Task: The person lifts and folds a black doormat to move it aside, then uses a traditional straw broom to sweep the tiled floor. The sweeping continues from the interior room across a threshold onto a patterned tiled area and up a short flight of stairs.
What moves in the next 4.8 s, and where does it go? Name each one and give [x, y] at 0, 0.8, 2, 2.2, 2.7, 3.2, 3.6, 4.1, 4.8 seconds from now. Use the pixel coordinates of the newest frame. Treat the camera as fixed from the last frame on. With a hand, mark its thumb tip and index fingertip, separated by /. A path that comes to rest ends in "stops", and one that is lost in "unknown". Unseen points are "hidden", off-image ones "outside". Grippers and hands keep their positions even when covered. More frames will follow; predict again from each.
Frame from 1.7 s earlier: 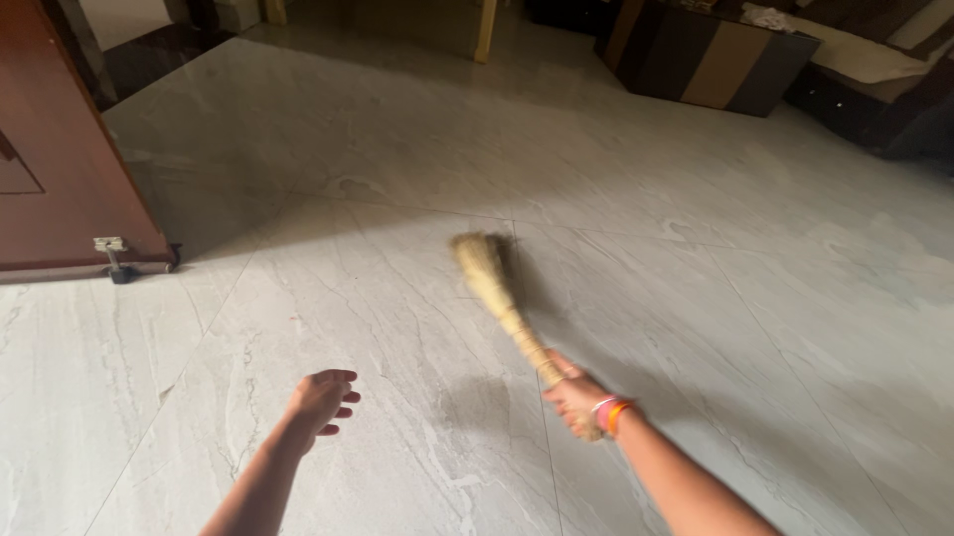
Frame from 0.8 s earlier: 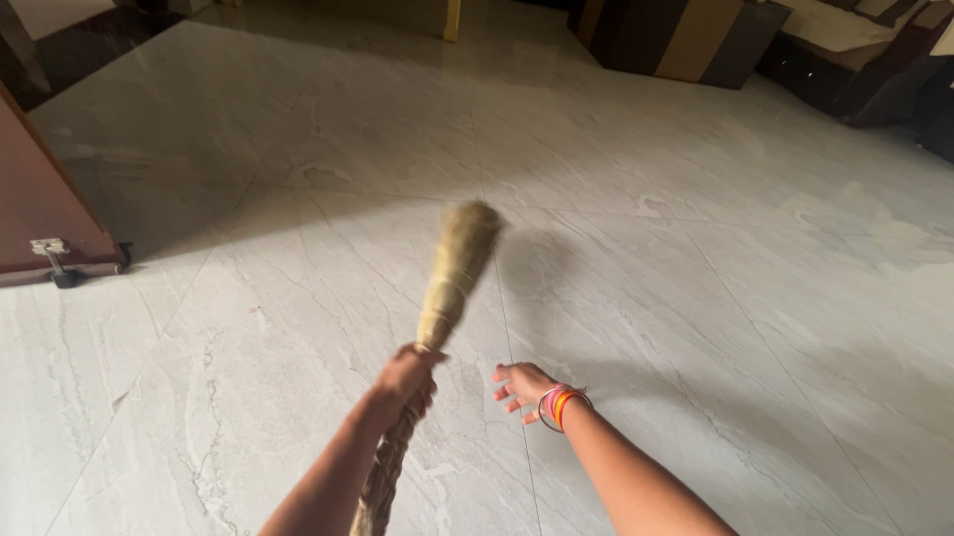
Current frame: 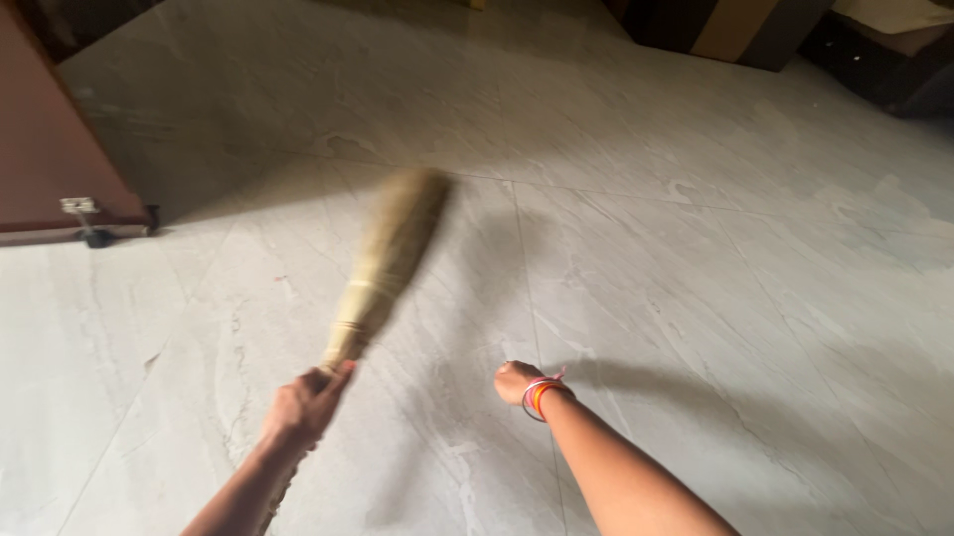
straw broom: [346, 342] [466, 362] [458, 249] [489, 255] [418, 256] [331, 266] [467, 223] [299, 301] [256, 371]
left hand: [352, 364]/[338, 394] [442, 387]/[428, 406] [396, 290]/[395, 292] [359, 313]/[364, 309] [294, 359]/[305, 352] [255, 367]/[270, 358] [282, 350]/[295, 344] [320, 301]/[301, 311] [257, 391]/[265, 404]
right hand: [509, 387]/[509, 389] [491, 396]/[487, 395] [471, 313]/[493, 266] [491, 319]/[511, 279] [448, 312]/[445, 269] [415, 290]/[383, 256] [501, 265]/[500, 238] [351, 316]/[351, 317] [364, 346]/[332, 350]

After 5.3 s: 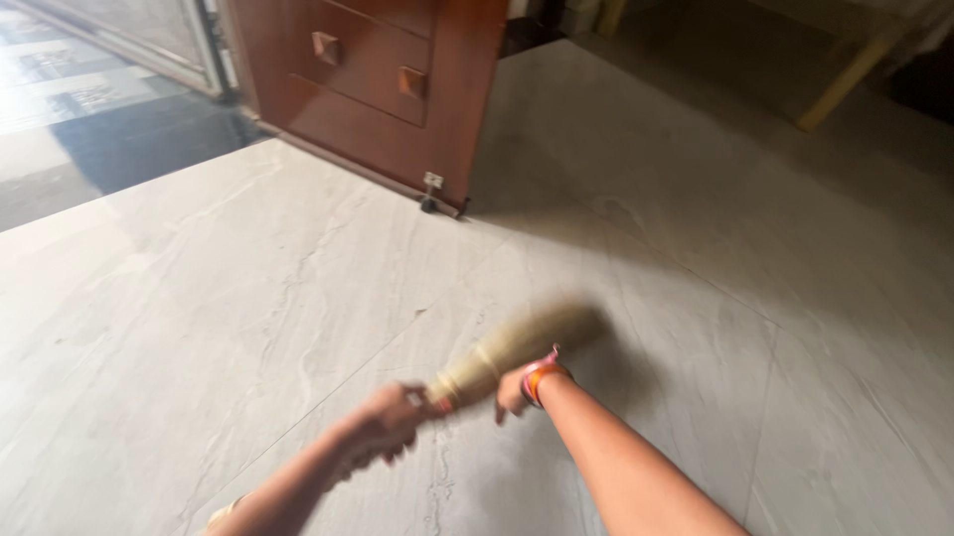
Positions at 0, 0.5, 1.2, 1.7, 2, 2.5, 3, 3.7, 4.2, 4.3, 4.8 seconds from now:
straw broom: [447, 392] [285, 330] [192, 384] [119, 362] [77, 487] outside outside outside [185, 420] [158, 391] [334, 330]
left hand: [441, 401]/[428, 404] [308, 353]/[286, 367] [184, 405]/[182, 419] [123, 380]/[109, 399] [68, 488]/[60, 501] outside outside outside [195, 415]/[205, 383] [172, 392]/[165, 368] [318, 335]/[319, 313]
right hand: [525, 408]/[499, 421] [538, 431]/[503, 440] [376, 406]/[354, 402] [295, 408]/[272, 399] [242, 445]/[220, 439] [155, 501]/[135, 509] [79, 481]/[74, 487] [203, 424]/[198, 434] [342, 376]/[332, 379] [356, 366]/[343, 358] [346, 299]/[381, 300]

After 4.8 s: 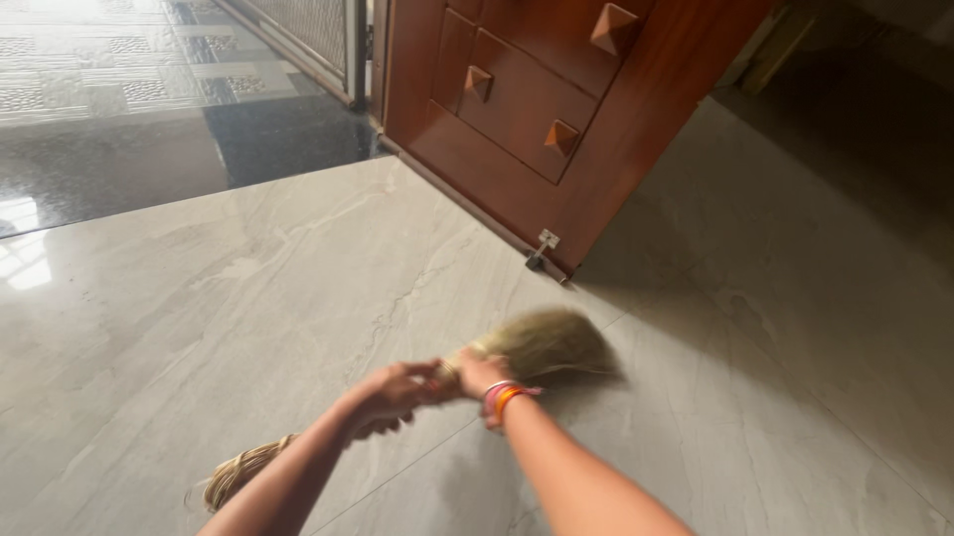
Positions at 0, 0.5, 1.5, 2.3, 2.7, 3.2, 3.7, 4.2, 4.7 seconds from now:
straw broom: [440, 378] [421, 339] [343, 274] [344, 263] [225, 238] [145, 298] [127, 394] [86, 398] [47, 366]
left hand: [430, 386]/[430, 358] [425, 318]/[420, 326] [360, 279]/[358, 280] [356, 257]/[348, 267] [253, 235]/[240, 250] [177, 306]/[158, 301] [145, 392]/[134, 388] [105, 381]/[90, 402] [68, 350]/[46, 377]
right hand: [456, 347]/[486, 351] [423, 350]/[475, 326] [455, 351]/[460, 341] [402, 342]/[418, 328] [386, 340]/[391, 331] [348, 348]/[340, 337] [308, 368]/[305, 367] [265, 360]/[256, 357] [219, 359]/[207, 351]

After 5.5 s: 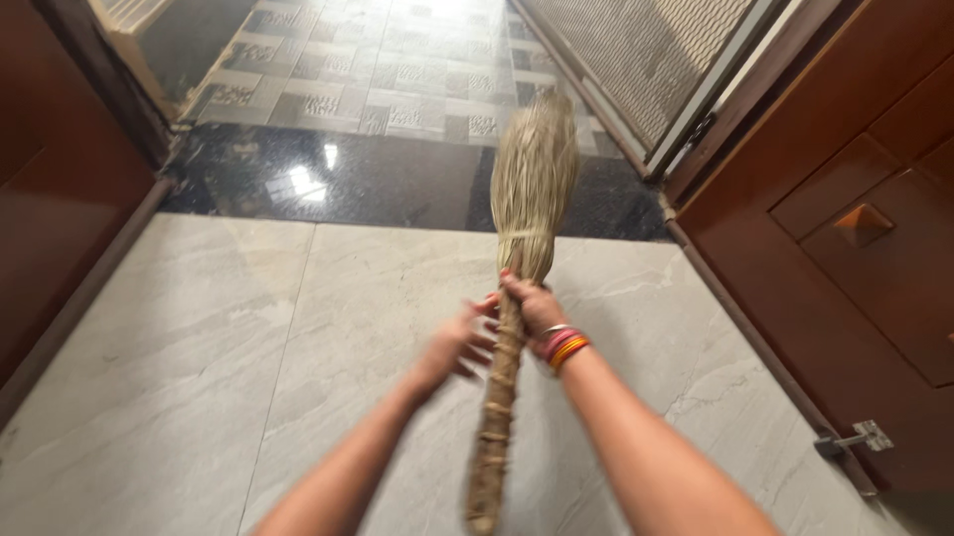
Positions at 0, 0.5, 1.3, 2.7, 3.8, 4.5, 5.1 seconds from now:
straw broom: [516, 290] [499, 454] [434, 360] [266, 330] [418, 307] [477, 281] [371, 336]
left hand: [458, 302]/[479, 305] [180, 414]/[190, 430] [68, 459]/[64, 477] outside [95, 461]/[96, 469] [195, 399]/[179, 410] [155, 354]/[136, 370]
right hand: [506, 273]/[496, 289] [500, 457]/[513, 443] [432, 383]/[440, 353] [219, 320]/[264, 328] [392, 326]/[395, 282] [458, 301]/[468, 255] [354, 354]/[376, 315]

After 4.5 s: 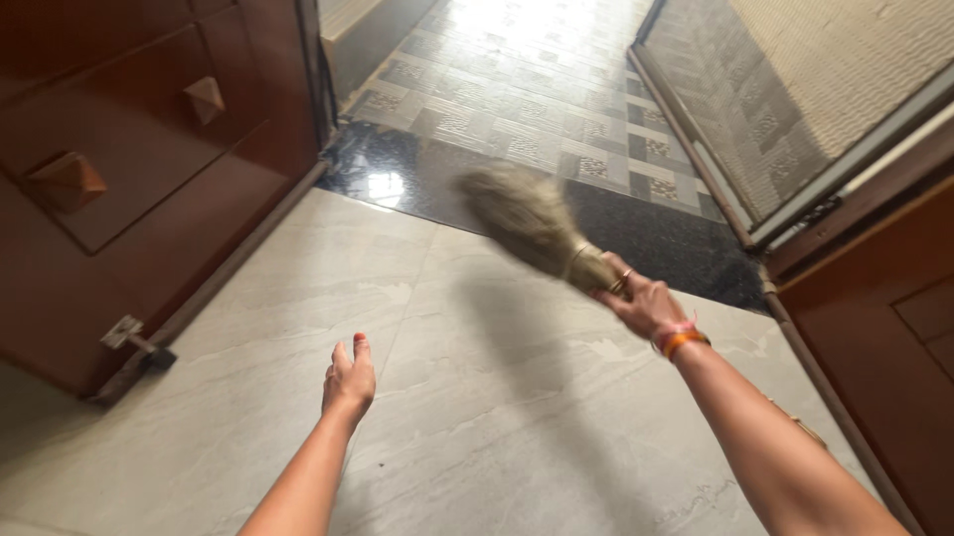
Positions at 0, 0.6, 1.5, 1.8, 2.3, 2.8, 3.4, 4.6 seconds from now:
straw broom: [614, 286] [524, 312] [466, 260] [440, 278] [432, 237] [436, 176] [406, 185] [466, 185]
left hand: [360, 336]/[334, 345] [346, 291]/[316, 303] [276, 280]/[235, 293] [263, 235]/[224, 247] [388, 228]/[374, 242] [448, 211]/[421, 190] [408, 195]/[393, 188] [472, 197]/[468, 198]
right hand: [594, 300]/[608, 261] [515, 323]/[525, 296] [440, 268]/[462, 241] [430, 274]/[435, 271] [430, 234]/[446, 210] [451, 180]/[465, 175] [506, 185]/[498, 205] [538, 189]/[531, 211]

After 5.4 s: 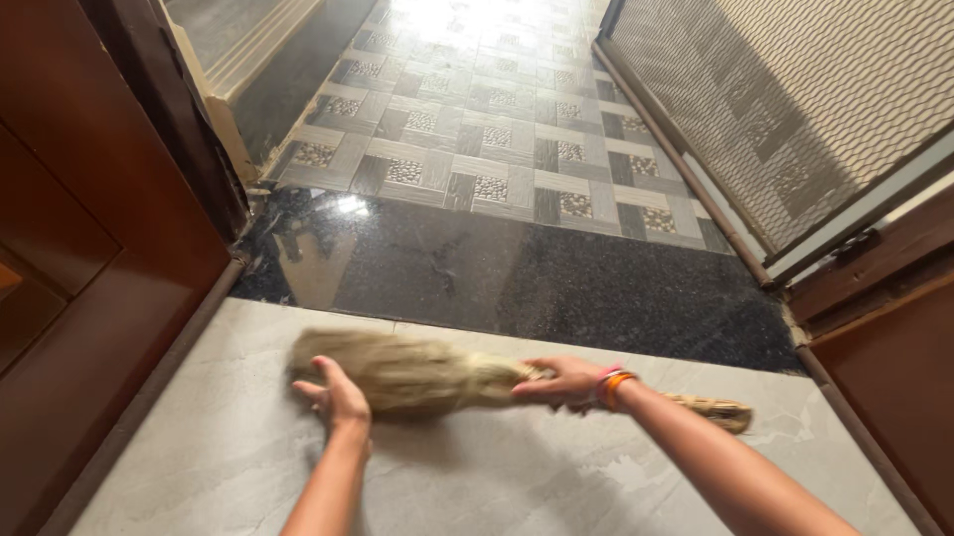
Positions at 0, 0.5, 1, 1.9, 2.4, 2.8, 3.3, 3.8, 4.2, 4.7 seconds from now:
straw broom: [514, 384] [552, 350] [603, 318] [667, 433] [596, 406] [538, 353] [553, 303] [574, 259] [498, 263] [438, 259]
left hand: [320, 355]/[296, 385] [359, 345]/[339, 367] [392, 339]/[370, 359] [397, 364]/[363, 388] [365, 352]/[329, 373] [310, 316]/[284, 336] [364, 268]/[325, 282] [367, 260]/[319, 276] [314, 256]/[257, 270] [324, 262]/[277, 274]
right hand: [515, 387]/[515, 366] [569, 361]/[569, 342] [603, 335]/[620, 341] [674, 436]/[699, 438] [616, 396]/[625, 392] [547, 376]/[547, 337] [554, 327]/[558, 283] [564, 279]/[573, 247] [502, 277]/[492, 247] [444, 274]/[436, 252]

